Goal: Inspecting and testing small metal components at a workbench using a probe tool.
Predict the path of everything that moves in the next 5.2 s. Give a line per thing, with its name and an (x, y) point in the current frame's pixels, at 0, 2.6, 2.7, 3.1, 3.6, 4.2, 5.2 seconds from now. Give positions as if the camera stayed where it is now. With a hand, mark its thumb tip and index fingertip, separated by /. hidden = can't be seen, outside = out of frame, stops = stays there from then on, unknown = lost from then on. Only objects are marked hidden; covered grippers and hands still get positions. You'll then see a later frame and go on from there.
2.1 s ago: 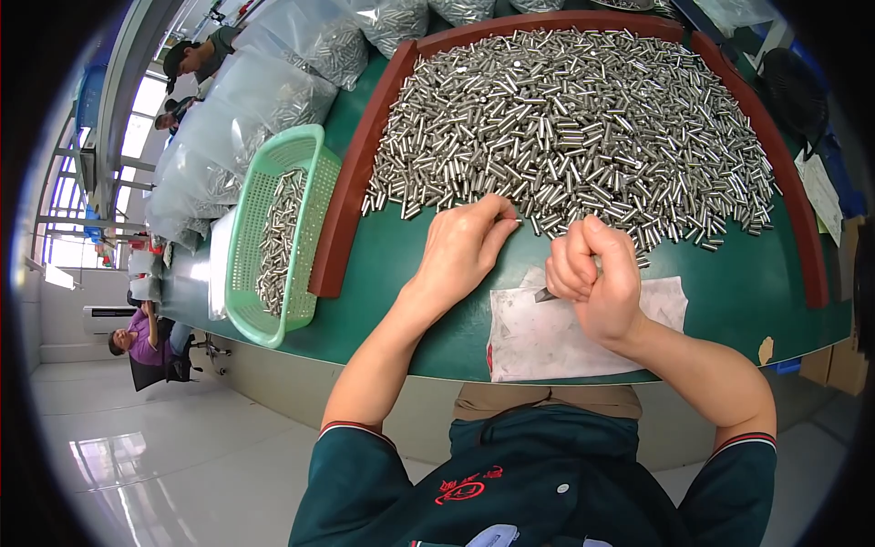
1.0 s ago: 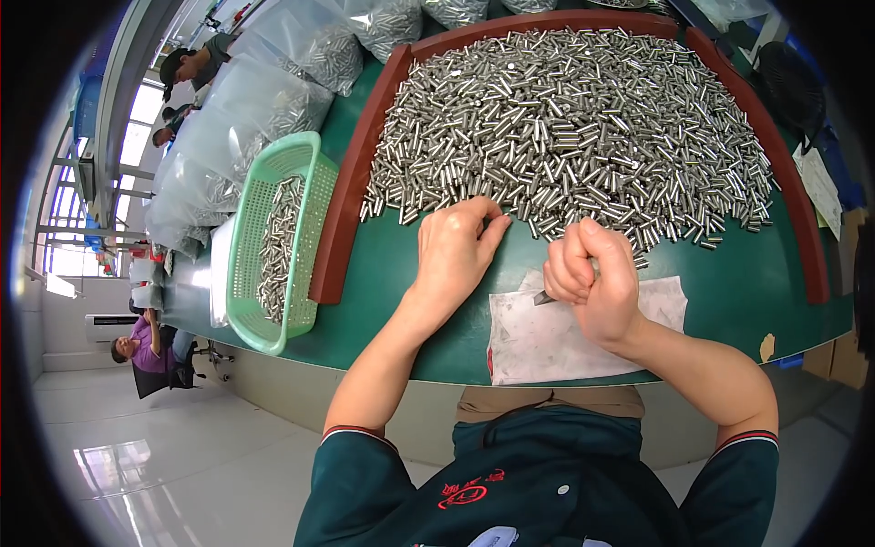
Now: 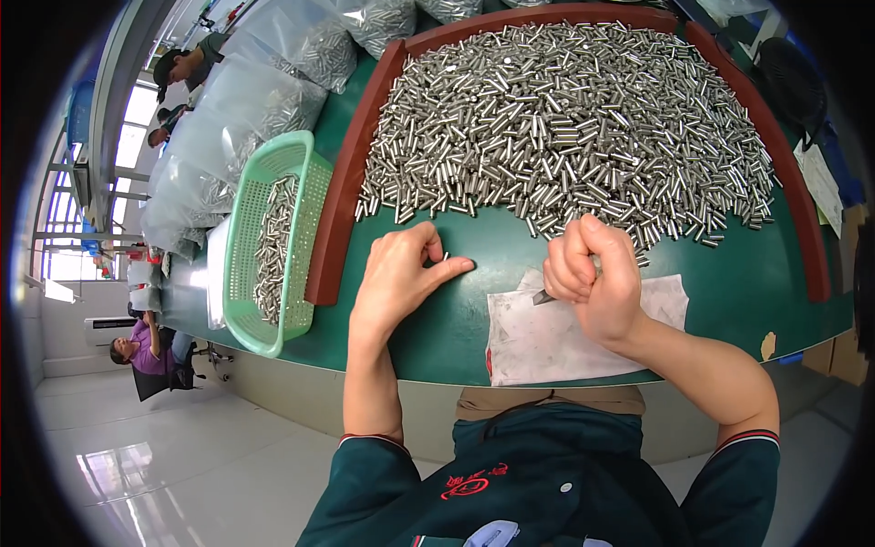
small steel pin: hidden (479, 215) (482, 221) (525, 298) (525, 301) (525, 301) hidden
left hand: (465, 262)/(424, 263) (471, 220)/(470, 221) (476, 225)/(473, 228) (508, 305)/(501, 300) (509, 308)/(500, 304) (510, 307)/(500, 306) (452, 214)/(455, 233)

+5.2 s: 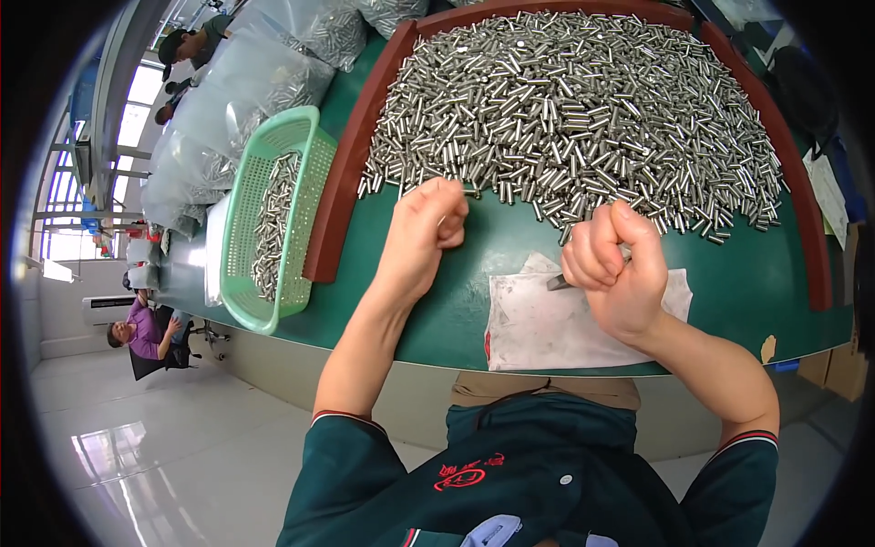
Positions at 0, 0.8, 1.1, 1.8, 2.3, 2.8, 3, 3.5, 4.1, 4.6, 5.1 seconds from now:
metal probe tool: (558, 283) (564, 279) (567, 278) (564, 282) (562, 284) (581, 277) (587, 275) (604, 268) (592, 269) stops
small steel pin: hidden (501, 204) (499, 205) (532, 281) (533, 283) (529, 283) (528, 281) (502, 247) (478, 230) hidden hidden
small steel pin: hidden hidden hidden hidden hidden hidden hidden hidden hidden (472, 189) (507, 234)
left hand: (461, 191)/(463, 211) (500, 211)/(492, 207) (498, 214)/(496, 206) (525, 291)/(519, 279) (527, 293)/(519, 283) (530, 293)/(519, 283) (529, 289)/(518, 281) (507, 256)/(501, 253) (470, 225)/(474, 243) (459, 198)/(455, 194) (497, 238)/(495, 234)
right hand: (615, 204)/(617, 267) (610, 201)/(614, 263) (612, 200)/(615, 264) (615, 204)/(615, 270) (615, 211)/(612, 278) (591, 255)/(589, 315) (580, 244)/(577, 297) (644, 178)/(649, 233) (644, 179)/(644, 242) unknown

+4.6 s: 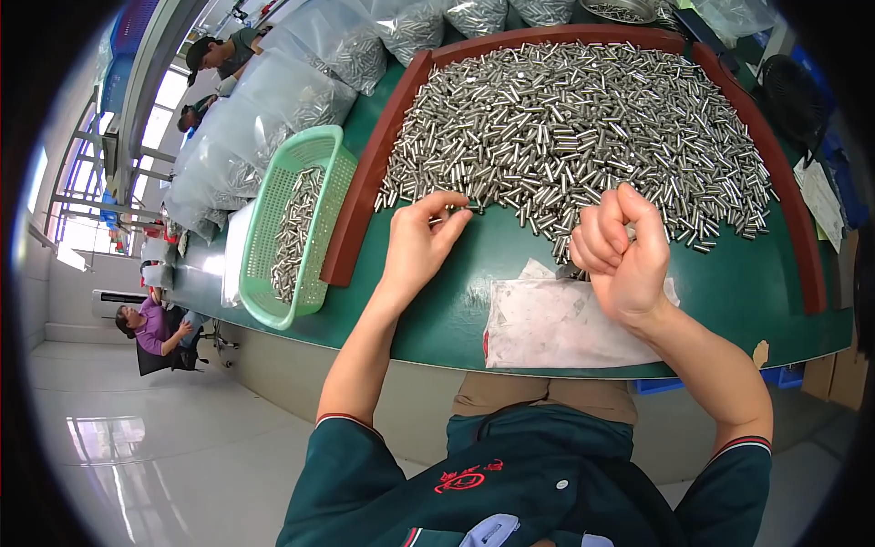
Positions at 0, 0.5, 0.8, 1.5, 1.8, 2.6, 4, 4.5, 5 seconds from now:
small steel pin: (473, 208) (504, 248) (521, 270) (539, 291) (540, 290) (540, 291) hidden hidden hidden
left hand: (462, 215)/(458, 211) (494, 250)/(493, 248) (509, 277)/(505, 273) (528, 297)/(517, 292) (529, 296)/(519, 292) (532, 297)/(521, 294) (472, 229)/(468, 232) (470, 237)/(479, 229) (428, 203)/(435, 228)

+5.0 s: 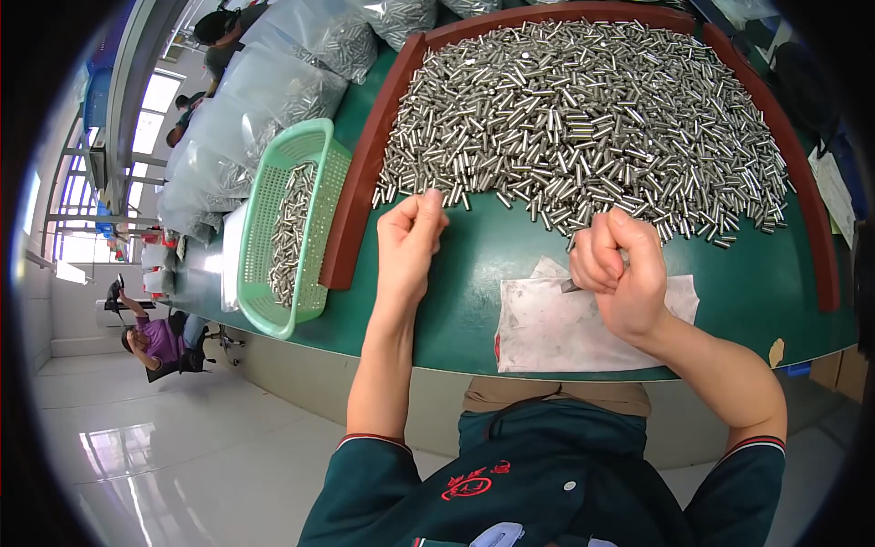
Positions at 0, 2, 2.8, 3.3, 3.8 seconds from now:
small steel pin: hidden (490, 221) (552, 296) stops
left hand: (431, 197)/(440, 223) (481, 228)/(487, 220) (542, 302)/(533, 295) (542, 304)/(527, 301) (540, 300)/(525, 303)

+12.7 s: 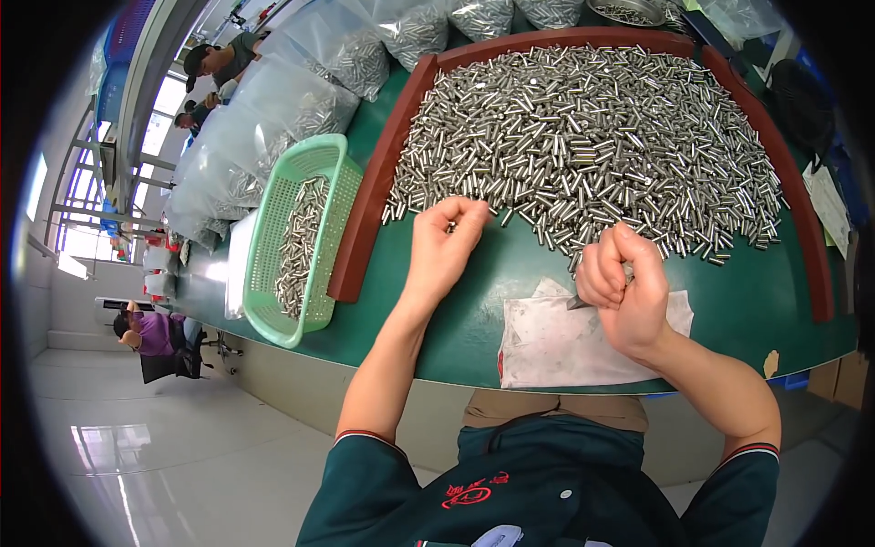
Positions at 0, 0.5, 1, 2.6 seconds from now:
small steel pin: (491, 211) (477, 213) (494, 224) (551, 309)
left hand: (482, 212)/(481, 222) (469, 211)/(469, 223) (485, 228)/(491, 227) (539, 315)/(530, 314)

